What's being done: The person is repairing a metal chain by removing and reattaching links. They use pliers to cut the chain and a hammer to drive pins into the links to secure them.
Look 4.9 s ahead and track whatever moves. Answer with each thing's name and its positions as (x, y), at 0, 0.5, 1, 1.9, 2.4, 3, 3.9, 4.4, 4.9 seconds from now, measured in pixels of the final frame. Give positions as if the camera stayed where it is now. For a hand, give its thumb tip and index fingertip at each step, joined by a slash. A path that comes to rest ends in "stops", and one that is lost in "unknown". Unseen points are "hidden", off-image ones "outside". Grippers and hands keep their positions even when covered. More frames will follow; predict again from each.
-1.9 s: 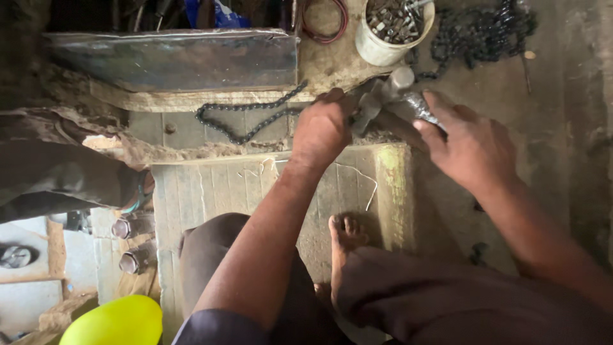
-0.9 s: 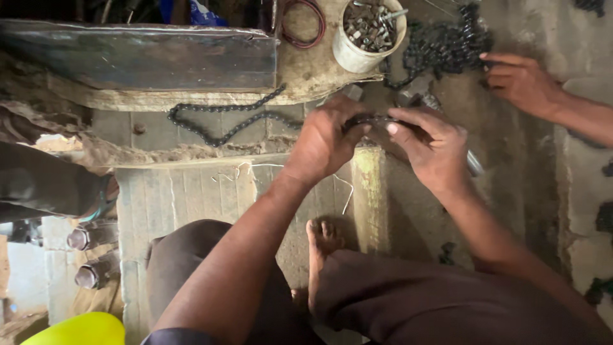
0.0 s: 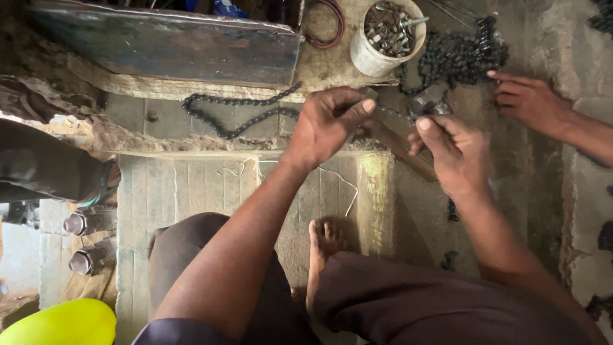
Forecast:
metal-handled hammer: (436, 108) (436, 108) (436, 108) (436, 108) (442, 110) (421, 111) (439, 114) (439, 114) (417, 122)
short piece of roller chain: (393, 112) (388, 115) (389, 118) (353, 104) (350, 112) (354, 114) (391, 123) (390, 134) (348, 107)
left hand: (369, 108)/(374, 102) (372, 124)/(378, 108) (373, 122)/(380, 109) (359, 114)/(363, 102) (355, 117)/(356, 105) (352, 117)/(357, 109) (387, 129)/(388, 120) (386, 139)/(389, 132) (349, 105)/(350, 107)
right hand: (421, 125)/(416, 122) (423, 124)/(415, 127) (431, 122)/(428, 123) (433, 118)/(443, 108) (433, 125)/(441, 110) (403, 128)/(421, 102) (416, 137)/(418, 112) (396, 143)/(399, 128) (411, 136)/(423, 116)

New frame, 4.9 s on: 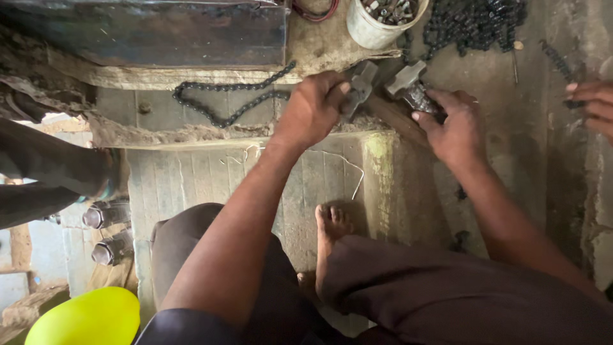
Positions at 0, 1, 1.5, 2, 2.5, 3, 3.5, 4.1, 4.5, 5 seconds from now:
metal-handled hammer: (420, 101) (410, 102) (408, 97) (413, 94) (413, 94) (412, 102) (430, 92) (424, 97) (441, 93) (393, 105)
short piece of roller chain: (345, 89) hidden hidden (364, 87) (378, 94) (346, 83) stops
left hand: (346, 87)/(348, 88) (359, 93)/(361, 86) (354, 92)/(355, 84) (364, 90)/(371, 63) (373, 101)/(377, 82) (354, 91)/(357, 75) (354, 93)/(356, 78) stops
right hand: (418, 116)/(431, 92) (417, 109)/(411, 90) (414, 106)/(410, 92) (411, 103)/(418, 89) (390, 113)/(396, 102) (411, 120)/(422, 100) (413, 102)/(418, 103) (409, 112)/(414, 104) (413, 102)/(416, 92) (392, 119)/(406, 97)

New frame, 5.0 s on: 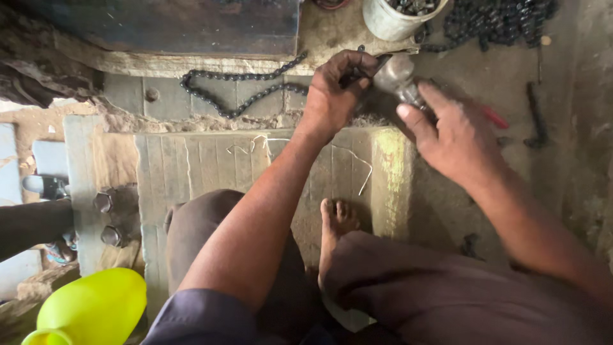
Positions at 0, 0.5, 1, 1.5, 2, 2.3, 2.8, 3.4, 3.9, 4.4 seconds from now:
metal-handled hammer: (410, 94) (430, 75) (412, 91) (451, 91) (459, 98) stops
short piece of roller chain: (356, 73) (359, 72) (362, 70) (364, 69) (376, 73) hidden hidden hidden hidden hidden
thin metal pin punch: (540, 65) (540, 65) (540, 65) (540, 65) (540, 65) (540, 65) (540, 65) (540, 65) outside hidden
left hand: (368, 82)/(373, 66) (366, 82)/(370, 65) (366, 79)/(371, 61) (369, 82)/(366, 44) (367, 86)/(373, 44) (371, 76)/(371, 33) (368, 63)/(367, 29) outside (259, 3)/(261, 9) outside
right hand: (408, 109)/(424, 86) (422, 97)/(424, 91) (412, 106)/(418, 99) (435, 94)/(451, 77) (391, 99)/(388, 83) (388, 96)/(388, 77) (476, 59)/(482, 52) (527, 96)/(537, 91) outside outside

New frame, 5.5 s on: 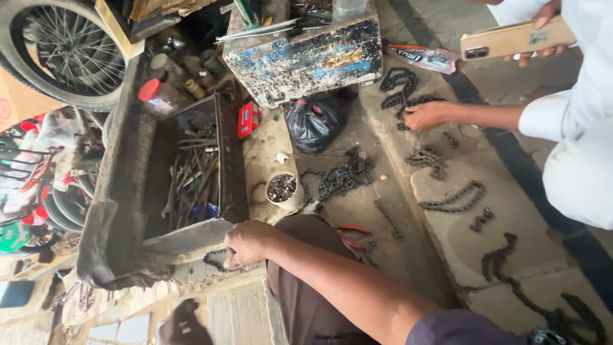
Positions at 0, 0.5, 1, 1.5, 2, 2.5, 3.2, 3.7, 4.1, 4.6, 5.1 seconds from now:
metal-handled hammer: (322, 236) (322, 236) (322, 236) (322, 236) (322, 236) (322, 236) (322, 236) (322, 236) (322, 236) (311, 244) (304, 232)
thin metal pin punch: hidden hidden hidden hidden hidden (211, 235) (131, 311) (124, 310) (120, 315) (150, 286) (178, 260)
left hand: (189, 308)/(188, 300) (109, 311)/(109, 308) (196, 246)/(202, 249) (195, 254)/(198, 258) (205, 248)/(203, 244) (210, 248)/(207, 240) (133, 331)/(132, 326) (130, 323)/(130, 321) (126, 330)/(124, 323) (132, 318)/(127, 317) (202, 262)/(194, 263)
right hand: (230, 269)/(239, 254) (242, 270)/(245, 257) (296, 277)/(295, 277) (342, 307)/(345, 304) (340, 305)/(346, 301) (328, 313)/(333, 311) outside outside outside/(307, 339) (320, 255)/(323, 245) (297, 243)/(309, 248)

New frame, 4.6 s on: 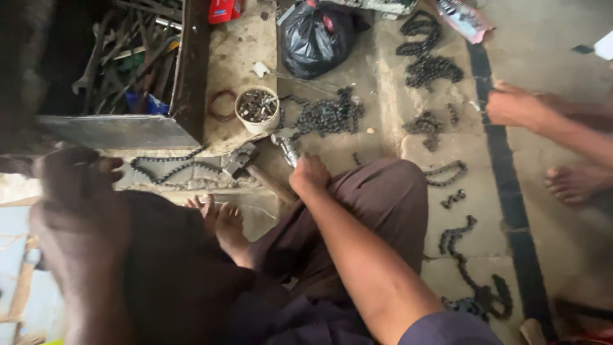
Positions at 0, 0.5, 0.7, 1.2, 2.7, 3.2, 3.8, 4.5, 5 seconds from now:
metal-handled hammer: (291, 155) (295, 139) (309, 122) (281, 114) (283, 123) (279, 128) (252, 140) (269, 124) (286, 160)
thin metal pin punch: (128, 131) (171, 110) hidden hidden hidden hidden hidden hidden hidden
left hand: (99, 164)/(91, 160) (198, 127)/(186, 124) (228, 130)/(222, 125) (240, 145)/(238, 142) (243, 145)/(240, 140) (243, 147)/(240, 143) (245, 155)/(244, 139) (245, 158)/(244, 142) (236, 157)/(242, 147)
right hand: (299, 168)/(304, 160) (286, 148)/(295, 157) (286, 128)/(292, 136) (263, 122)/(269, 120) (264, 135)/(273, 142) (263, 140)/(270, 141) (247, 149)/(242, 127) (267, 133)/(272, 137) (299, 173)/(299, 167)

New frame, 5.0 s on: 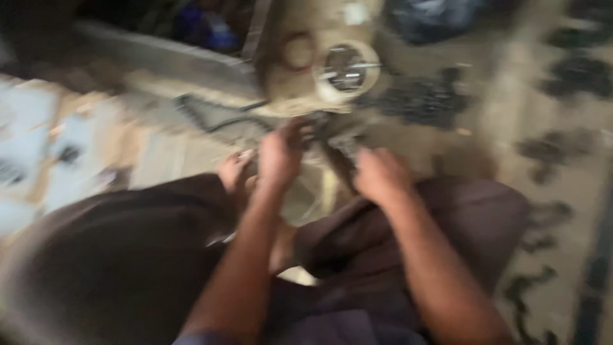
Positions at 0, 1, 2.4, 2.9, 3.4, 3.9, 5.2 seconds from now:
metal-handled hammer: (352, 151) (374, 156) hidden hidden hidden hidden hidden
left hand: (298, 135)/(308, 124) (308, 126)/(309, 120) (303, 127)/(302, 121) (301, 131)/(299, 119) (304, 131)/(301, 120) (303, 131)/(304, 118) (335, 147)/(340, 115)
right hand: (363, 172)/(364, 163) (319, 140)/(315, 130) (315, 139)/(311, 130) (318, 138)/(313, 127) (316, 139)/(313, 129) (317, 137)/(313, 127) (376, 126)/(383, 127)

